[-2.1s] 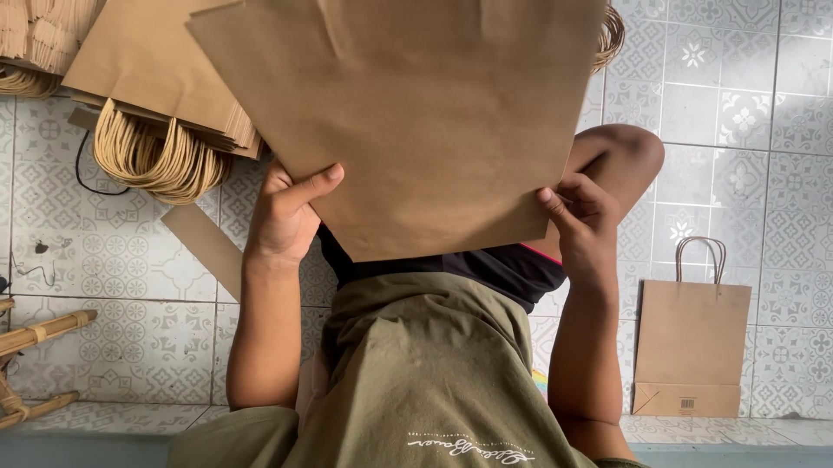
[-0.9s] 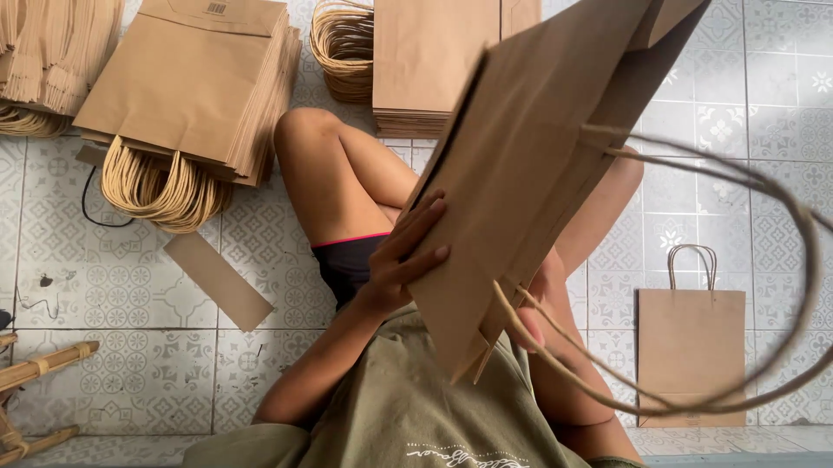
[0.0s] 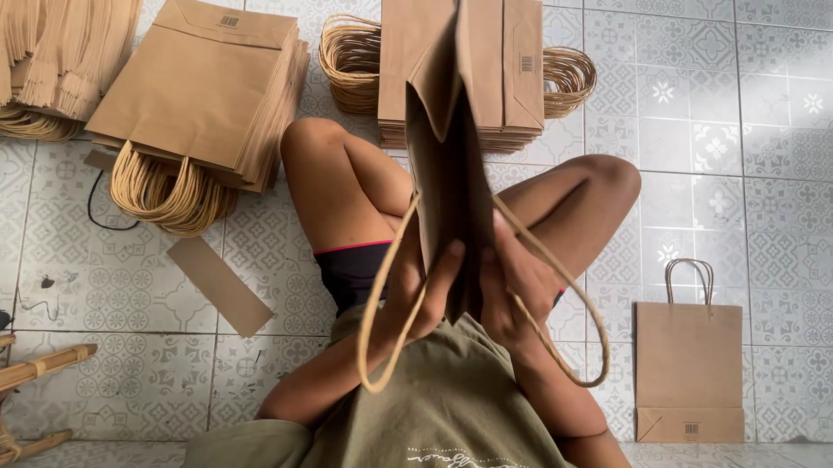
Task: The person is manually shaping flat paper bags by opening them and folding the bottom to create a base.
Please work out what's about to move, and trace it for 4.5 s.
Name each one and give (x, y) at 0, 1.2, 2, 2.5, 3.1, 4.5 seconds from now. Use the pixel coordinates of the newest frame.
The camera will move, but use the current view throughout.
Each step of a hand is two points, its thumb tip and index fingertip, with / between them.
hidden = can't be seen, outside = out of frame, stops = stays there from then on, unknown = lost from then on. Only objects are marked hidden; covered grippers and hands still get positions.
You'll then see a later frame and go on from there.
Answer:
brown paper bag with twisted handles: (449, 162) (500, 165) (431, 121) (456, 111) outside (461, 42)
left hand: (454, 249)/(430, 187) (385, 200)/(401, 161) (472, 225)/(431, 170) (374, 47)/(404, 67) (358, 4)/(361, 17) (391, 55)/(382, 34)
right hand: (490, 249)/(490, 210) (546, 228)/(541, 230) (486, 271)/(471, 225) (559, 156)/(662, 70) (561, 61)/(547, 41) (527, 77)/(547, 60)

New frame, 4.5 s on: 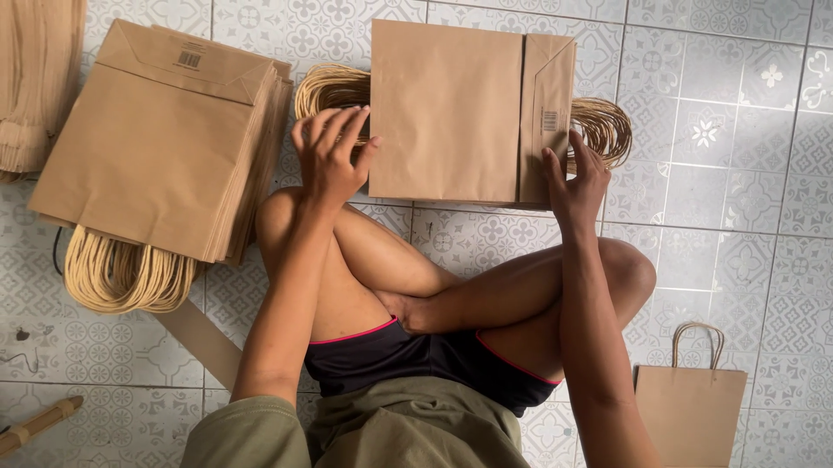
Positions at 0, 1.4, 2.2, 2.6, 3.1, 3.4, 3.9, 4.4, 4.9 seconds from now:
brown paper bag with twisted handles: (469, 113) (489, 123) (407, 448) stops
brown paper bag with twisted handles: (154, 140) (154, 140) (154, 140) (143, 154) (111, 157) (97, 154) (314, 302) (480, 300) (449, 335)
left hand: (381, 138)/(369, 111) (382, 132)/(373, 110) (91, 249)/(57, 238) (76, 285)/(36, 284) (32, 304)/(24, 283) outside outside outside/(202, 314) outside/(311, 392)
right hand: (545, 151)/(571, 131) (550, 149)/(570, 136) (315, 62)/(316, 46) (235, 95)/(242, 64) (229, 94)/(230, 54) (287, 137)/(290, 98) (440, 312)/(435, 267) (524, 394)/(535, 363) (535, 442)/(541, 428)

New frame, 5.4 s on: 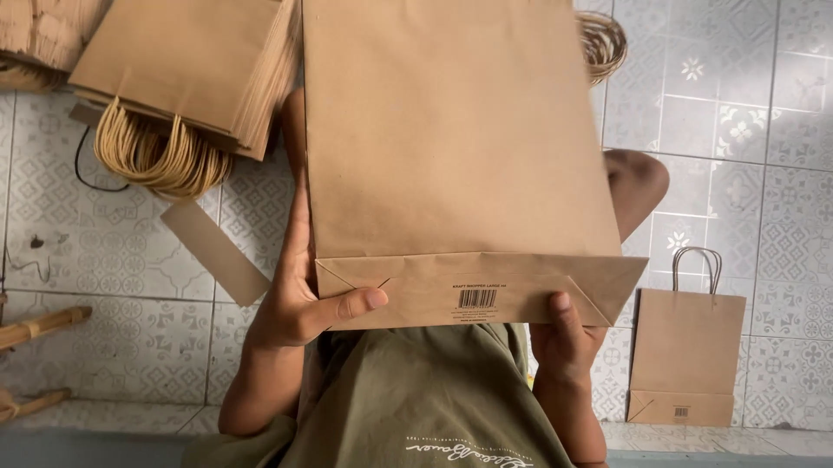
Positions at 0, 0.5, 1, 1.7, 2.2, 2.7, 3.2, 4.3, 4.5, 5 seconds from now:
brown paper bag with twisted handles: (456, 156) (462, 226) (452, 214) (465, 221) (463, 226) (453, 231) (464, 223) (473, 221) (472, 221) (483, 211)
left hand: (377, 295)/(305, 156) (395, 286)/(352, 166) (364, 273)/(359, 225) (362, 266)/(402, 266) (401, 290)/(398, 237) (451, 285)/(459, 328) (434, 279)/(446, 324) (432, 273)/(427, 310) (436, 270)/(432, 308) (426, 268)/(425, 305)
right hand: (569, 292)/(579, 267) (563, 320)/(547, 263) (615, 287)/(594, 255) (617, 297)/(576, 263) (607, 303)/(566, 273) (598, 304)/(557, 286) (608, 302)/(572, 281) (522, 290)/(477, 316) (547, 292)/(498, 310) (612, 282)/(553, 308)

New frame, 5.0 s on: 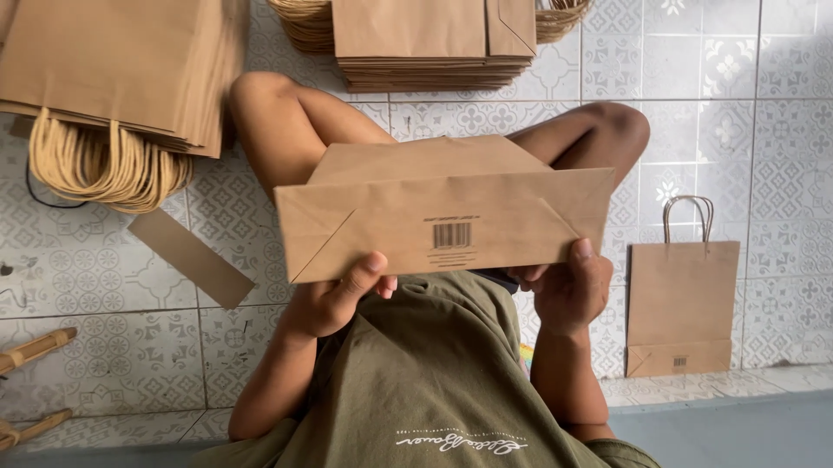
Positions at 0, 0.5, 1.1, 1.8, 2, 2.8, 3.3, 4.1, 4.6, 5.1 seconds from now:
brown paper bag with twisted handles: (440, 185) (424, 195) (429, 221) (410, 219) (407, 213) (409, 191) (480, 158) (492, 142) (465, 109) (429, 118)
left hand: (381, 255)/(388, 293) (324, 254)/(370, 299) (307, 285)/(366, 303) (330, 283)/(334, 308) (353, 278)/(340, 306) (385, 286)/(395, 288) (403, 293)/(409, 293) (333, 226)/(316, 190) (327, 173)/(258, 127) (409, 292)/(441, 210)
right hand: (586, 245)/(528, 277) (585, 262)/(530, 287) (590, 264)/(539, 283) (560, 274)/(519, 261) (517, 281)/(499, 289) (503, 240)/(498, 219) (538, 210)/(547, 184) (533, 223)/(544, 181) (519, 220)/(547, 192) (494, 396)/(424, 255)

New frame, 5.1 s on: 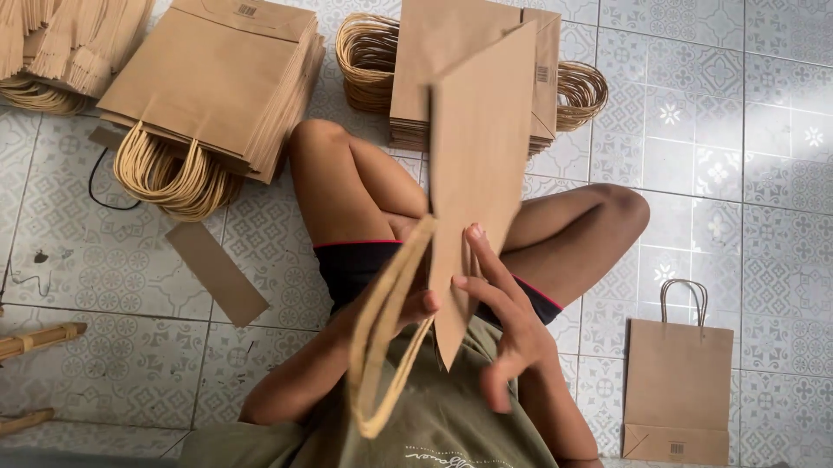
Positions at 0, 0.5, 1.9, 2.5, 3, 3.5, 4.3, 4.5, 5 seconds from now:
brown paper bag with twisted handles: (479, 169) (535, 167) (507, 179) (494, 156) (399, 215) (443, 182) (462, 211) (469, 216) (479, 216)
left hand: (446, 304)/(477, 244) (468, 295)/(484, 226) (383, 203)/(406, 138) (443, 232)/(468, 168) (310, 200)/(351, 133) (211, 190)/(283, 137) (236, 173)/(243, 165) (252, 173)/(245, 152) (256, 144)/(255, 145)
right hand: (506, 415)/(457, 280) (469, 297)/(482, 229) (614, 236)/(588, 243) (431, 294)/(455, 188) (535, 230)/(539, 191) (536, 235)/(537, 229) (545, 236)/(550, 230) (556, 239)/(560, 231) (557, 240)/(574, 228)

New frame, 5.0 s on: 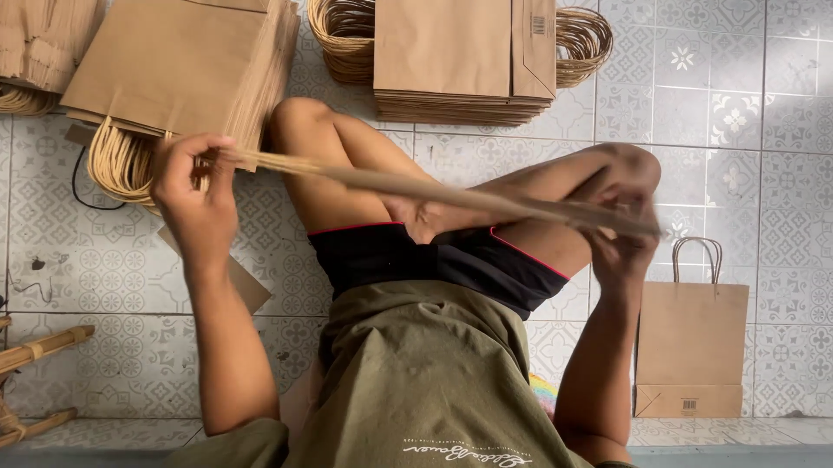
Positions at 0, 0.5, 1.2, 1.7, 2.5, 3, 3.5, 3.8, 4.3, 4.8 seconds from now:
brown paper bag with twisted handles: (475, 202) (500, 43) outside outside outside stops
left hand: (228, 138)/(227, 139) (286, 43)/(296, 35) (318, 13)/outside (326, 22)/outside (401, 4)/outside (530, 106)/(560, 89) (548, 84)/(575, 69) (547, 90)/(572, 72) (547, 97)/(570, 75) (544, 88)/(569, 75)
right hand: (563, 215)/(581, 201) (623, 102)/(600, 64) (557, 29)/(564, 14) (549, 32)/(565, 15) (563, 31)/(570, 20) (587, 35)/(584, 38) (575, 52)/(569, 55) (572, 57)/(570, 53) (578, 45)/(577, 43) (574, 58)/(570, 57)

